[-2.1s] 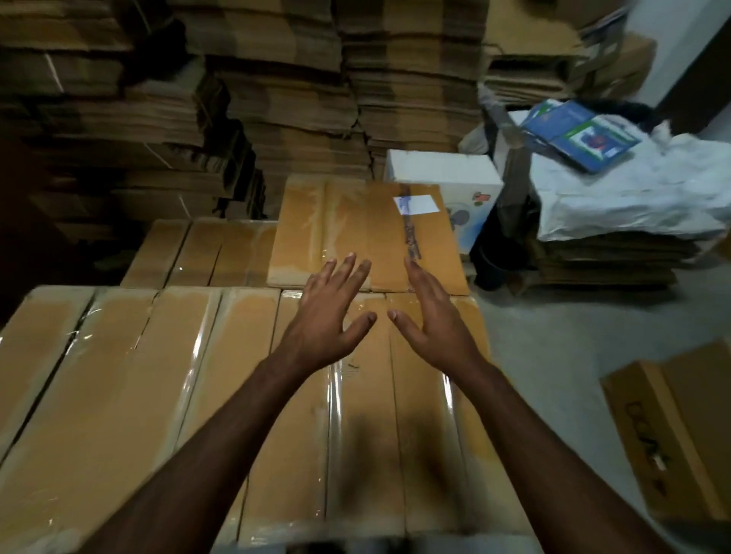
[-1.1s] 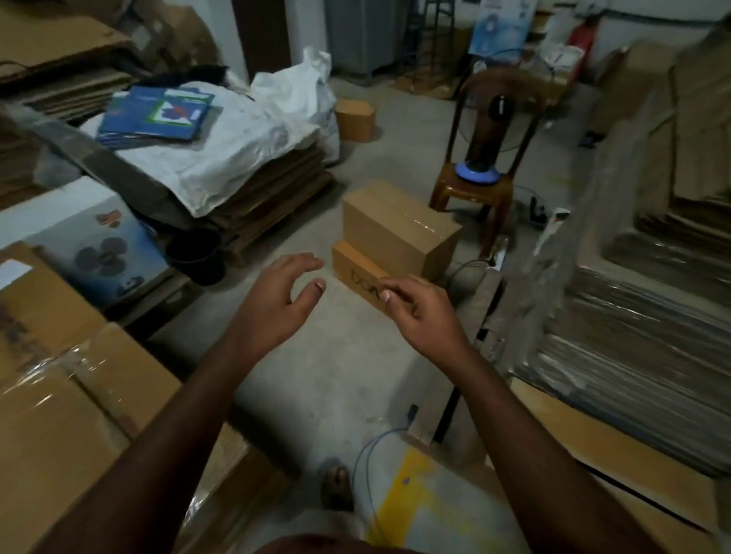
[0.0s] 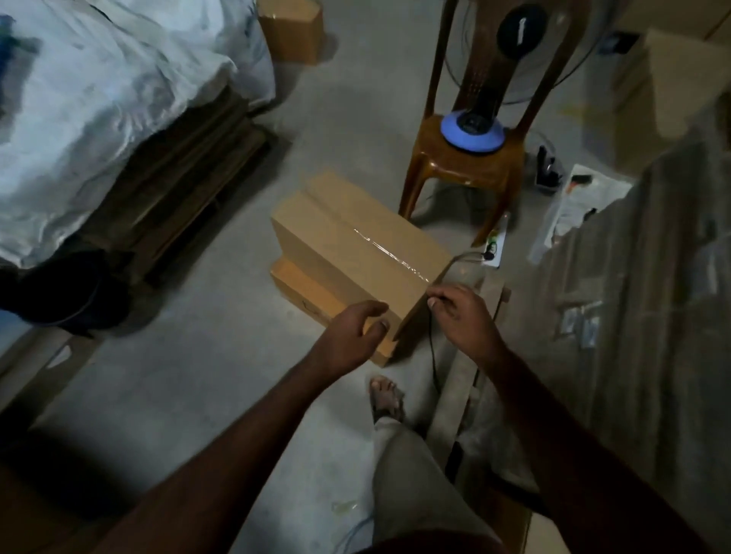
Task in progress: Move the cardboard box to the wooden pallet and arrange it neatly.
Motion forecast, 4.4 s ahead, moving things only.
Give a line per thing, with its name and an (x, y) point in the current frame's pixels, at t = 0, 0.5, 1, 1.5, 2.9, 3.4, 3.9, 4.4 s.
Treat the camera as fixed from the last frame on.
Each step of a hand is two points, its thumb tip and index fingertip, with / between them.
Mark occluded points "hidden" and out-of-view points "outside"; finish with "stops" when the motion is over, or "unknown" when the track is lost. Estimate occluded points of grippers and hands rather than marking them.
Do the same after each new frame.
light tan cardboard box: (359, 247) (348, 254) (344, 255) (296, 275) outside hidden hidden hidden
left hand: (384, 321)/(384, 304) (399, 297)/(398, 311) (378, 288)/(379, 299) (248, 279)/(230, 293) unknown
right hand: (434, 304)/(428, 293) (431, 257)/(440, 241) (416, 249)/(438, 244) (334, 229)/(358, 240) unknown

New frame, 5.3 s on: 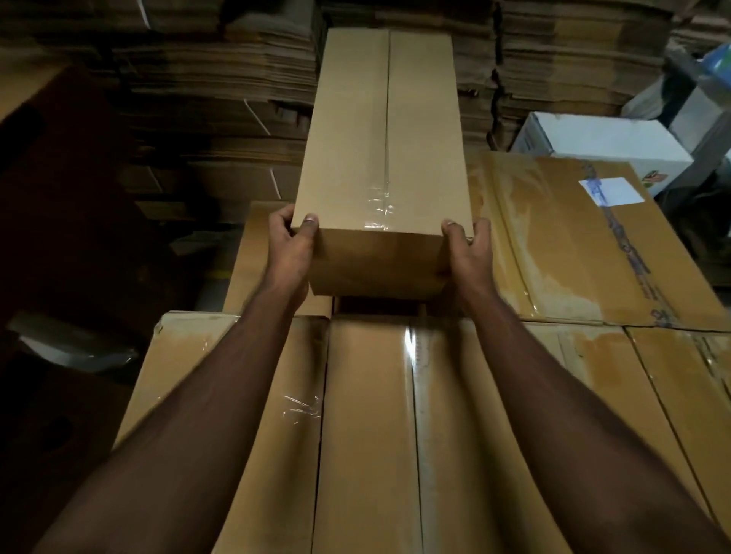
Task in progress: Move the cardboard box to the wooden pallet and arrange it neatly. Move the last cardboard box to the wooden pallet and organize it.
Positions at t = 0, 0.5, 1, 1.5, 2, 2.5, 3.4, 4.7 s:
light tan cardboard box: (385, 154) (392, 215) (394, 224) stops
left hand: (310, 217)/(296, 206) (341, 273)/(325, 260) (351, 297)/(334, 266) (384, 319)/(362, 280) (391, 329)/(357, 279) (360, 400)/(306, 291) unknown
right hand: (447, 221)/(457, 226) (446, 279)/(457, 276) (444, 304)/(454, 293) (419, 324)/(435, 296) (426, 334)/(437, 293) (443, 405)/(464, 329) unknown

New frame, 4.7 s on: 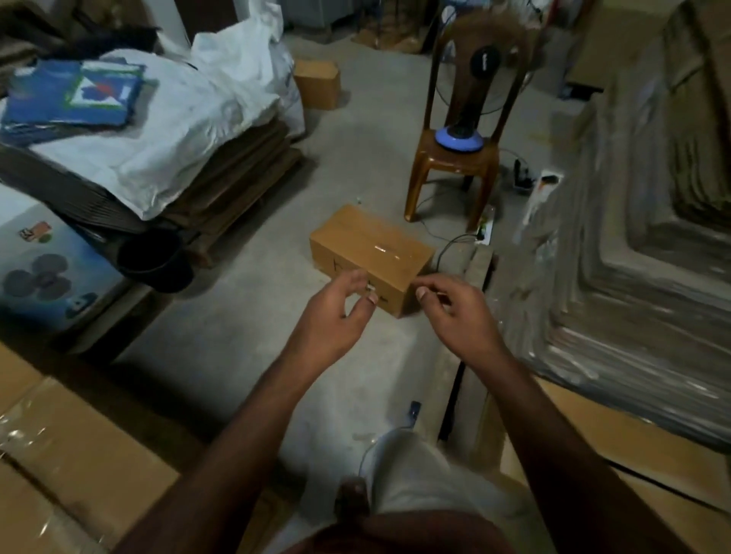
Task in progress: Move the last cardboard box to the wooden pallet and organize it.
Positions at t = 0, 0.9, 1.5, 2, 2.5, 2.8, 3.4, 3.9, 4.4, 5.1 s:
orange-brown printed cardboard box: (371, 254) (371, 254) (360, 260) (358, 251) (347, 257) (302, 254) (121, 251) outside outside hidden
left hand: (373, 291)/(368, 267) (400, 240)/(398, 239) (401, 271)/(402, 270) (357, 241)/(352, 250) (341, 250)/(342, 251) (296, 249)/(287, 255) (94, 304)/(54, 318) outside unknown
right hand: (420, 287)/(411, 280) (413, 236)/(413, 232) (418, 249)/(426, 238) (396, 214)/(402, 219) (372, 192)/(375, 191) (340, 187)/(344, 182) (213, 171)/(220, 157) outside outside unknown

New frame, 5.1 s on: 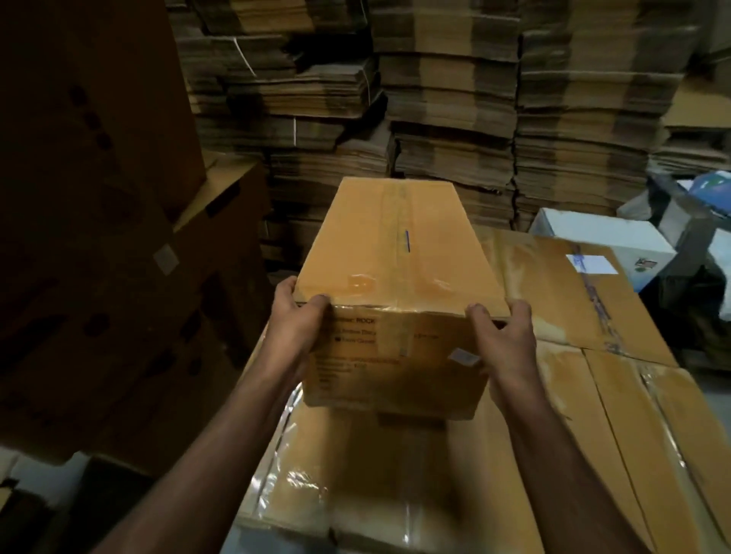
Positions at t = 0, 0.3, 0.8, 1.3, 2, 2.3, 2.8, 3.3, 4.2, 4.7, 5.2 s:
orange-brown printed cardboard box: (397, 278) (368, 270) (345, 247) (327, 216) (341, 222) (348, 245) (348, 256) stops
left hand: (324, 293)/(305, 275) (282, 272)/(264, 255) (277, 235)/(255, 219) (256, 196)/(242, 186) (284, 226)/(276, 217) (295, 266)/(289, 255) (298, 296)/(296, 281) (306, 303)/(296, 283) (346, 348)/(342, 324) (330, 449)/(338, 412) (294, 542)/(319, 475)
right hand: (476, 302)/(498, 295) (410, 275)/(444, 276) (397, 252)/(416, 251) (351, 215)/(369, 217) (355, 236)/(368, 235) (364, 278)/(377, 277) (359, 311)/(368, 304) (336, 315)/(353, 299) (368, 365)/(381, 347) (342, 459)/(345, 431) (362, 532)/(347, 475)

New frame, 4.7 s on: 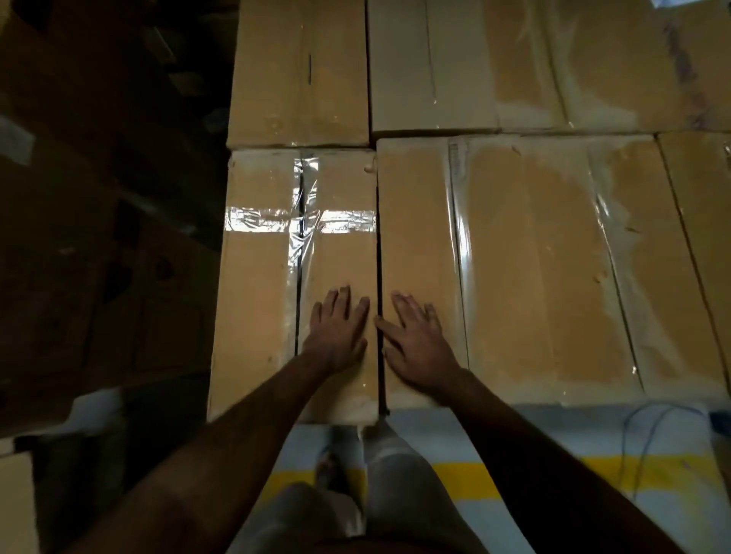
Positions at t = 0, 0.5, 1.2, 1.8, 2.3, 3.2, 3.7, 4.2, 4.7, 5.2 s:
left hand: (366, 339)/(363, 296) (355, 428)/(362, 365) (372, 403)/(368, 353) (457, 450)/(458, 400) (580, 424)/(547, 363) (642, 400)/(652, 354) outside/(721, 340) outside (705, 157)/(677, 116) (699, 151)/(655, 112)
right hand: (385, 348)/(378, 315) (423, 404)/(395, 361) (412, 409)/(391, 365) (538, 485)/(531, 434) (573, 417)/(568, 374) (666, 428)/(712, 377) outside outside outside (726, 125)/outside

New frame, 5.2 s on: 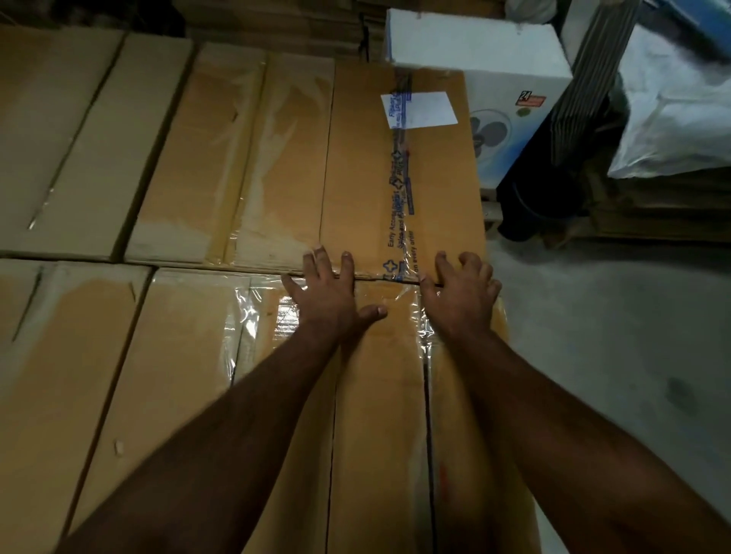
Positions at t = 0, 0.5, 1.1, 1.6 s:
left hand: (386, 305)/(342, 248) (334, 307)/(299, 248) (149, 270)/(104, 234) (55, 264)/(61, 224)
right hand: (425, 274)/(445, 253) (364, 296)/(376, 258) (203, 295)/(222, 251) (57, 276)/(73, 226)

